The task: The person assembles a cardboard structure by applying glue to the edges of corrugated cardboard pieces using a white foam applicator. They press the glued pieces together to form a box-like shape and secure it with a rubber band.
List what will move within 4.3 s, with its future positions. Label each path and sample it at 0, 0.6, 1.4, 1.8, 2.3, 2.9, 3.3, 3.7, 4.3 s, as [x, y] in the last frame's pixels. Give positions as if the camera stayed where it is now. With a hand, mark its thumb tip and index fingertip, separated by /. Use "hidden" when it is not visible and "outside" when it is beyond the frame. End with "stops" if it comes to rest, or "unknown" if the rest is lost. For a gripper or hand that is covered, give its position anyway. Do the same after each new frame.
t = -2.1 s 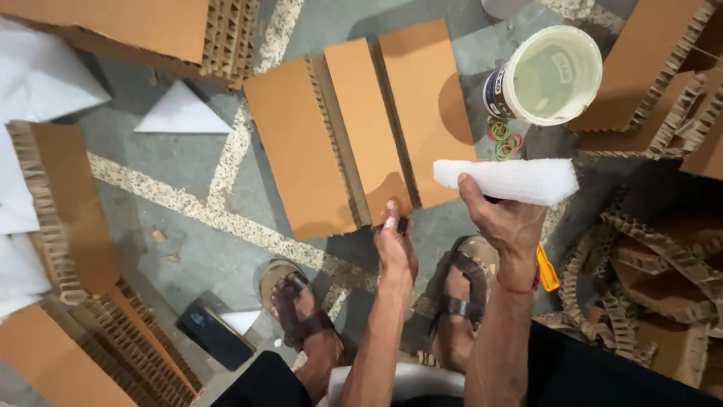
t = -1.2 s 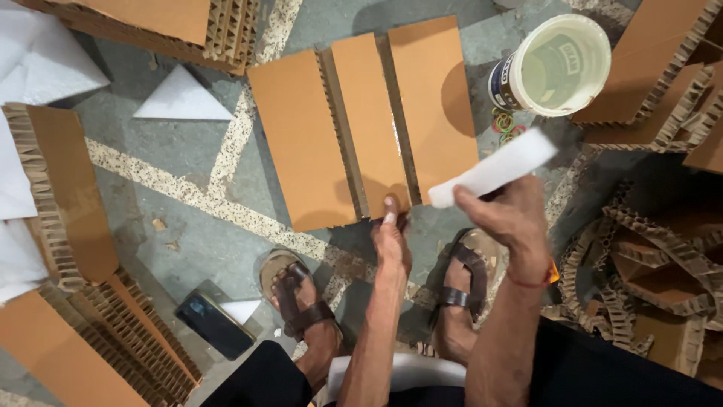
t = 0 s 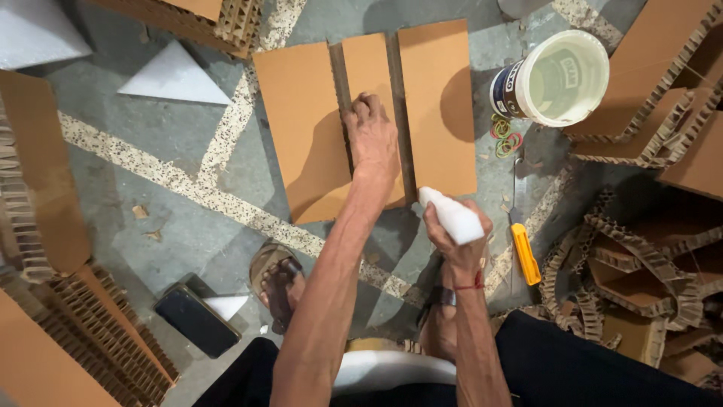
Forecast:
white foam glue applicator: [452, 216] [435, 174] [423, 10] [430, 67] [647, 116] [605, 61] [643, 69] [624, 82] [454, 37]
left hand: [383, 140]/[367, 109] [384, 151]/[373, 106] [379, 156]/[376, 121] [381, 159]/[377, 103] stops
right hand: [428, 206]/[442, 202] [422, 154]/[429, 146] [401, 9]/[421, 20] [419, 94]/[441, 92] [577, 110]/[606, 101] [576, 80]/[610, 44] [610, 76]/[614, 83] [596, 92]/[595, 100] [427, 43]/[435, 42]

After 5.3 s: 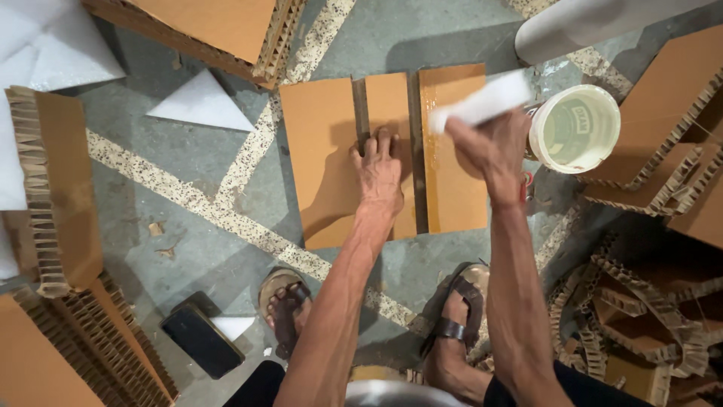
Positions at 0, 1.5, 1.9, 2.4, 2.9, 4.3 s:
white foam glue applicator: [482, 102] [479, 65] [465, 121] [474, 147] [454, 194] [462, 166]
left hand: [391, 187]/[392, 135] [393, 186]/[394, 136] [405, 189]/[394, 135] [412, 188]/[395, 132] [395, 192]/[392, 135] [396, 189]/[392, 135]
right hand: [452, 120]/[463, 112] [454, 78]/[468, 66] [439, 139]/[463, 130] [446, 154]/[460, 147] [437, 217]/[455, 200] [434, 172]/[454, 170]

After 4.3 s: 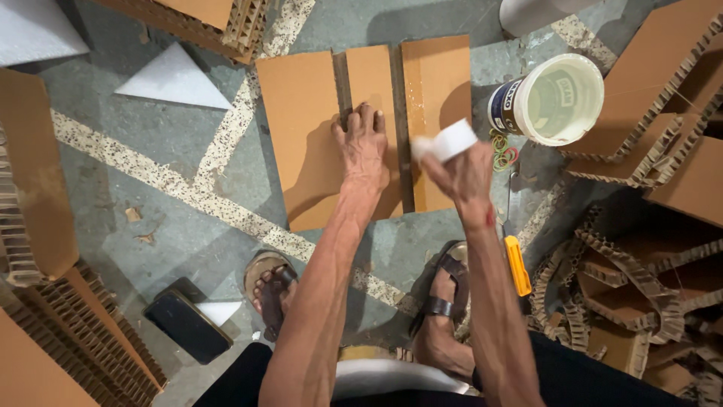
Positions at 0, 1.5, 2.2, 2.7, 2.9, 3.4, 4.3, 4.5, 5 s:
white foam glue applicator: [446, 142] [444, 191] [453, 187] [462, 181] [443, 188] [456, 165] [454, 194] [467, 190] [601, 173]
left hand: [381, 169]/[375, 114] [374, 161]/[374, 109] [374, 159]/[375, 110] [374, 159]/[376, 108] [374, 161]/[376, 108] [375, 158]/[374, 107] stops
right hand: [418, 149]/[438, 146] [426, 206]/[447, 203] [427, 195]/[440, 188] [432, 196]/[444, 182] [420, 203]/[439, 191] [429, 171]/[441, 160] [437, 215]/[452, 210] [440, 201]/[450, 186] [548, 157]/[589, 151]

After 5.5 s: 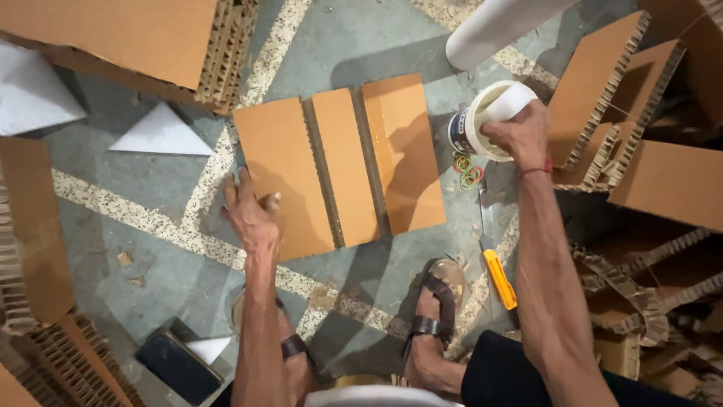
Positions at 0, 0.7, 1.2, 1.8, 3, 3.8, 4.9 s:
grooved brown honeycomb cardboard panel: [341, 166] [362, 157] [358, 154] [356, 149] stops
white foam glue applicator: [506, 105] [591, 119] [540, 139] [377, 243] [328, 187] [286, 98] [327, 158]
left hand: [276, 193]/[243, 171] [309, 214]/[281, 183] [328, 238]/[301, 186] [326, 235]/[298, 184] [321, 232]/[295, 184] [316, 229]/[293, 182] [313, 227]/[294, 180]
right hand: [486, 122]/[497, 104] [573, 107]/[575, 110] [526, 138]/[526, 142] [358, 247]/[369, 239] [312, 178]/[316, 174] [270, 96]/[275, 87] [321, 179]/[336, 170]

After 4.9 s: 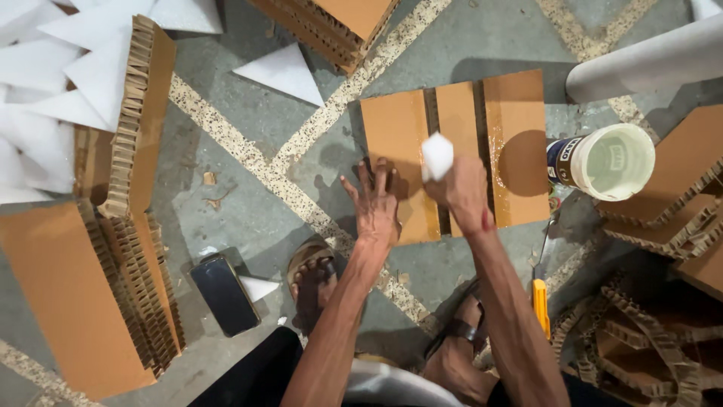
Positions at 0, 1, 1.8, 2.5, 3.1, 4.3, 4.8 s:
white foam glue applicator: [436, 157] [447, 137] [452, 121] [463, 184] [633, 157] [608, 166] [450, 129]
left hand: [390, 218]/[392, 168] [393, 218]/[390, 170] [393, 216]/[392, 169] [396, 221]/[394, 173] [402, 222]/[399, 173] [396, 216]/[395, 171] [404, 210]/[390, 185]
right hand: [424, 176]/[439, 171] [425, 156]/[445, 150] [433, 143]/[448, 129] [447, 198]/[460, 182] [606, 167]/[627, 150] [598, 172]/[594, 170] [430, 128]/[438, 123]

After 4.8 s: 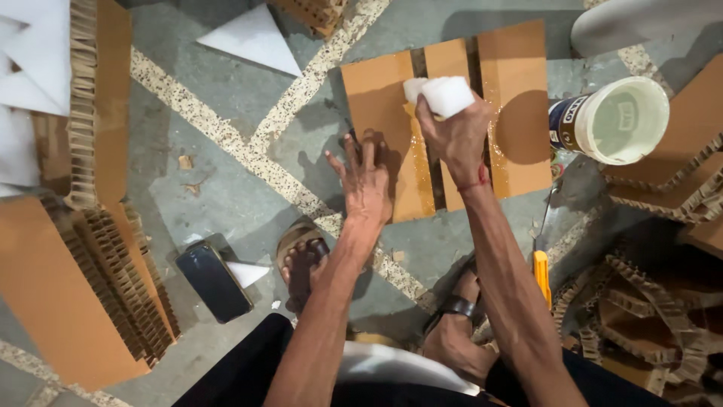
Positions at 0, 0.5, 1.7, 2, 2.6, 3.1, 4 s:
white foam glue applicator: [441, 95] [429, 43] [462, 76] [446, 58] [466, 92] [426, 42] [453, 201]
left hand: [395, 186]/[379, 159] [378, 194]/[378, 143] [383, 196]/[381, 143] [378, 191]/[382, 141] [381, 197]/[381, 144] [382, 191]/[380, 146] [377, 198]/[383, 140]
right hand: [418, 95]/[428, 88] [408, 53]/[419, 52] [442, 89]/[441, 84] [417, 78]/[437, 71] [435, 105]/[450, 97] [401, 62]/[415, 52] [437, 220]/[450, 205]

